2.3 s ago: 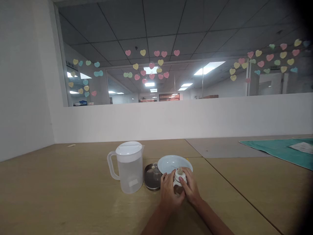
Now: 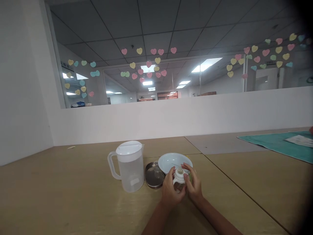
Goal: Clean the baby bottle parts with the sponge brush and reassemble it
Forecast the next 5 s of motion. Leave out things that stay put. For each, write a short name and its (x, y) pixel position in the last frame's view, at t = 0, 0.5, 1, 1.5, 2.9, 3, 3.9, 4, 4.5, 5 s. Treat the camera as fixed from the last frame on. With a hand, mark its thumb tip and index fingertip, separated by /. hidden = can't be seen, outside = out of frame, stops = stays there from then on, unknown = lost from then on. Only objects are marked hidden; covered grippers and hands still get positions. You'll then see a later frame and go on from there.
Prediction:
left hand: (183, 186)/(175, 168) (183, 186)/(174, 167) (182, 185)/(175, 168) (183, 185)/(173, 169) (156, 180)/(157, 163) (156, 180)/(158, 163) (156, 177)/(156, 166) (157, 177)/(156, 165) (157, 175)/(155, 167) (158, 172)/(155, 167)
right hand: (186, 175)/(185, 166) (183, 175)/(179, 170) (182, 177)/(179, 170) (182, 176)/(182, 166) (183, 176)/(181, 172) stops

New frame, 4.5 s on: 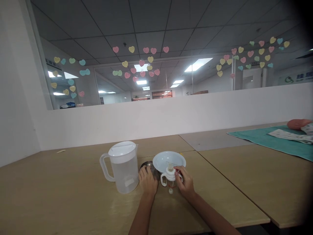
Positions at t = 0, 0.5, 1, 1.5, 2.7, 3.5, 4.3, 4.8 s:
clear dome bottle cap: hidden (152, 170) (161, 166) (167, 165) (162, 170) (170, 167) (173, 168) (173, 168)
left hand: (151, 175)/(150, 167) (152, 172)/(150, 166) (162, 172)/(158, 162) (169, 174)/(164, 160) (166, 175)/(157, 166) (171, 177)/(165, 163) (177, 180)/(169, 165) (177, 181)/(169, 164)
right hand: (177, 173)/(174, 170) (177, 173)/(174, 170) (176, 174)/(173, 170) (175, 175)/(172, 170) (174, 176)/(174, 169) (177, 174)/(174, 166) stops

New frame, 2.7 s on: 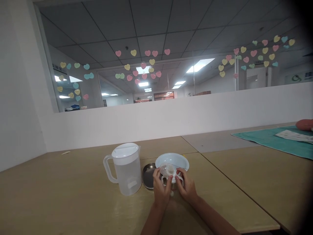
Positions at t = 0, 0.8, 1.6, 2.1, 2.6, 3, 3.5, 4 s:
white bottle collar with nipple and straw: (171, 171) (173, 172) (175, 173) (176, 173) (175, 172) (176, 173) (177, 175) (177, 177)
clear dome bottle cap: (165, 172) (172, 169) (175, 170) (176, 169) (175, 169) (176, 170) (179, 168) (182, 169)
left hand: (169, 176)/(160, 168) (174, 179)/(168, 164) (180, 182)/(172, 166) (180, 183)/(172, 166) (179, 182)/(171, 165) (179, 184)/(170, 165) (182, 184)/(173, 166) (183, 185)/(176, 169)
right hand: (177, 177)/(176, 171) (180, 176)/(177, 168) (181, 176)/(179, 166) (181, 176)/(179, 167) (180, 176)/(178, 168) (176, 176)/(176, 168) (180, 172)/(180, 166) (182, 175)/(183, 165)

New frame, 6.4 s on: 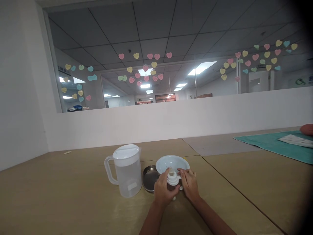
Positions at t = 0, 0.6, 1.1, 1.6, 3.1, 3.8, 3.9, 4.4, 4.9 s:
white bottle collar with nipple and straw: (172, 175) (173, 175) (175, 176) (176, 176) (175, 173) (185, 168) (186, 166) (189, 157) (194, 157)
right hand: (182, 172)/(177, 170) (174, 180)/(174, 175) (178, 180)/(176, 177) (175, 180)/(176, 178) (177, 179)/(176, 170) (183, 173)/(189, 168) (183, 171)/(190, 166) (184, 160)/(194, 158) (188, 157)/(199, 157)

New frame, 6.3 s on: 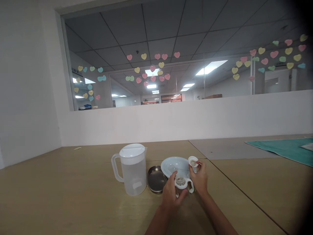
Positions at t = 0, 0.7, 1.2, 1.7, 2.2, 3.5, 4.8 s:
white bottle collar with nipple and straw: (194, 161) (190, 163) (189, 164) (190, 164) (192, 165) (188, 166) (183, 173)
left hand: (185, 191)/(177, 173) (185, 191)/(177, 173) (187, 191)/(177, 171) (189, 194)/(175, 171) (188, 193)/(176, 172) (185, 190)/(175, 172) (116, 158)/(117, 157)
right hand: (190, 165)/(196, 162) (187, 165)/(192, 163) (186, 166)/(191, 162) (187, 166)/(191, 167) (189, 167)/(192, 164) (186, 167)/(192, 159) (204, 170)/(201, 170)

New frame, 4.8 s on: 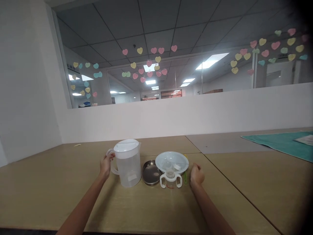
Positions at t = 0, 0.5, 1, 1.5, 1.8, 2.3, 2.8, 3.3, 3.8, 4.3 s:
translucent pitcher with white lid: (128, 163) (137, 163) (140, 160) (139, 161) (144, 159) (147, 161) (146, 162) (146, 162) (135, 165) (129, 168)
left hand: (111, 154)/(112, 153) (142, 142)/(144, 141) (142, 141)/(144, 139) (142, 141)/(144, 140) (141, 138)/(142, 141) (146, 140)/(146, 143) (145, 140)/(146, 143) (144, 140)/(146, 143) (120, 148)/(121, 149) (111, 153)/(114, 154)
right hand: (196, 164)/(193, 164) (195, 166)/(193, 165) (194, 166)/(191, 166) (193, 166)/(191, 165) (194, 166)/(191, 165) (193, 166)/(191, 165) (194, 166)/(191, 165) (193, 166)/(191, 165) (193, 165)/(191, 165) (189, 161)/(188, 163)

